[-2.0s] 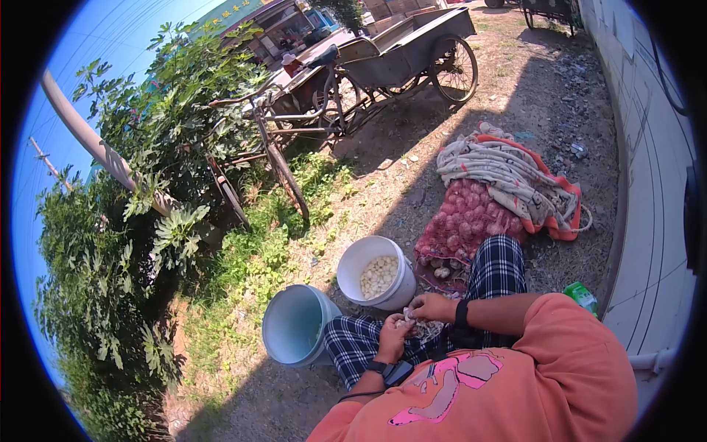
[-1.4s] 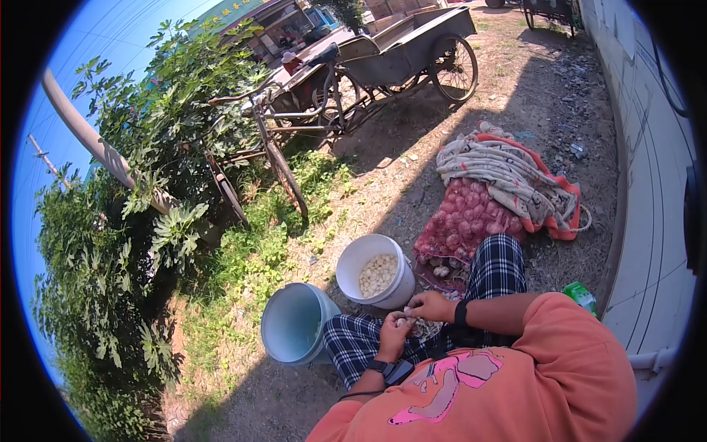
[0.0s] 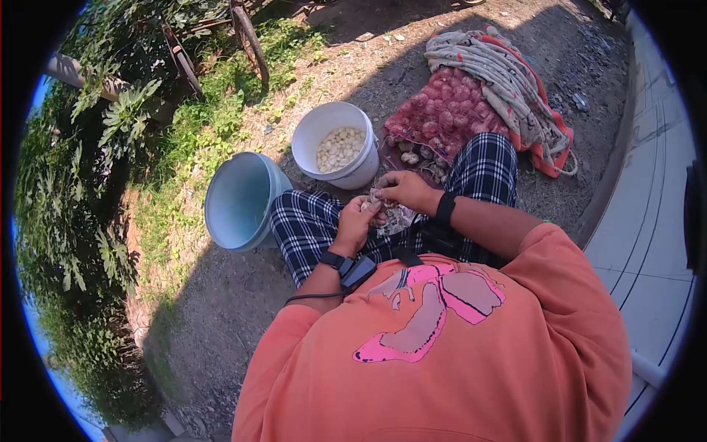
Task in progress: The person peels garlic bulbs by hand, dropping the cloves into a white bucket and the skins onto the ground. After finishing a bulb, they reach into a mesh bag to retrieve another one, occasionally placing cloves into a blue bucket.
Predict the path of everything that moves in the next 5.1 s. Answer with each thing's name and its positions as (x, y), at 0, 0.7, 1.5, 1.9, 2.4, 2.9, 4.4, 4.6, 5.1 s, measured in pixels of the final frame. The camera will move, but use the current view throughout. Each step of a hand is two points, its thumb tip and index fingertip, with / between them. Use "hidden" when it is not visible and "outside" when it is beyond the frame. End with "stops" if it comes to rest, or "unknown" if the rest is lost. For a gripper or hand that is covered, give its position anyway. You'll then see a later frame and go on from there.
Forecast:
right hand: (377, 194)/(378, 194) (379, 184)/(377, 188) (385, 185)/(383, 186) (384, 195)/(387, 193) (384, 201)/(387, 198) (388, 193)/(390, 190) (384, 202)/(382, 198) (383, 207)/(385, 202) (388, 202)/(388, 197)

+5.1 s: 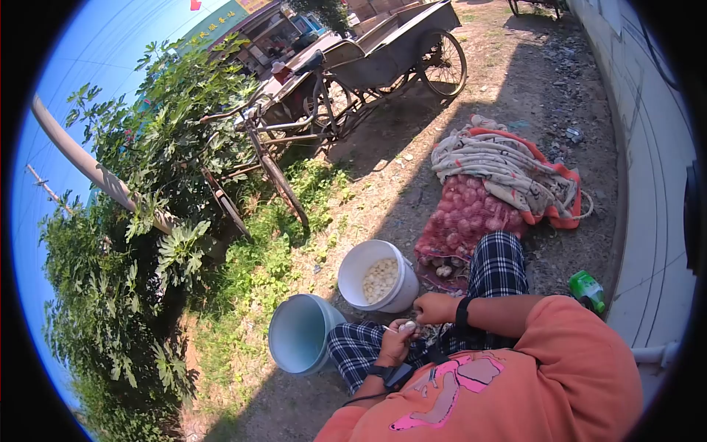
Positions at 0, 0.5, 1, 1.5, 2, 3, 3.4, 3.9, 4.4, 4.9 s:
left hand: (412, 326)/(408, 322) (417, 327)/(413, 324) (418, 327)/(414, 324) (418, 327)/(413, 324) (417, 327)/(412, 322) (412, 324)/(407, 317) (412, 325)/(408, 318) (416, 326)/(410, 320) (396, 318)/(402, 316) (404, 317)/(406, 316)
right hand: (420, 319)/(420, 314) (419, 322)/(420, 319) (420, 323)/(420, 319) (418, 325)/(421, 320) (417, 323)/(419, 316) (414, 319)/(411, 316) (414, 319)/(414, 315) (415, 318)/(417, 315) (424, 299)/(426, 297) (412, 321)/(415, 317)

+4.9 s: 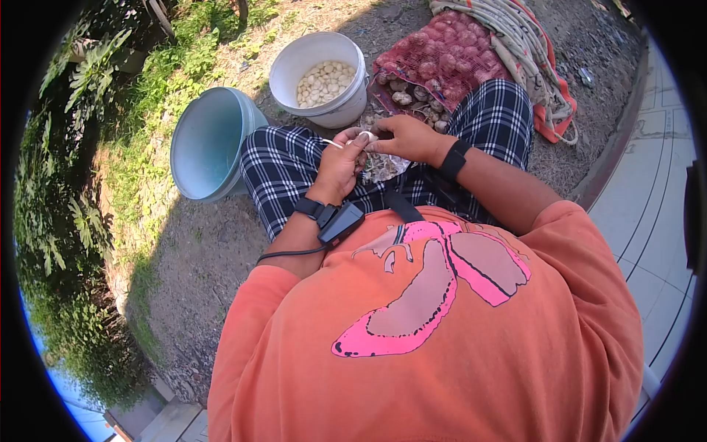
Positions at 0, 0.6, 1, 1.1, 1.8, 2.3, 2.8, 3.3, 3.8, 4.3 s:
partial garlic bulb with stalk: (355, 154) (353, 153) (352, 153) (353, 152) (349, 138) (348, 144) (354, 142) (364, 145) (365, 142) (355, 139)
pale garlic clove: (366, 136) (361, 132) (360, 132) (359, 132) (388, 121) (370, 108) (327, 53) hidden hidden hidden
left hand: (364, 134)/(365, 133) (362, 135)/(361, 131) (356, 136)/(356, 128) (357, 137)/(356, 127) (361, 140)/(360, 127) (359, 143)/(358, 131) (362, 144)/(362, 134) (379, 153)/(372, 138) (379, 149)/(372, 126) (369, 142)/(360, 122)
right hand: (374, 143)/(376, 139) (381, 137)/(384, 144) (384, 134)/(386, 131) (385, 132)/(387, 128) (378, 113)/(377, 123) (366, 98)/(360, 106) (337, 49)/(336, 60) (369, 144)/(370, 141) (371, 141)/(362, 139) (382, 119)/(385, 130)

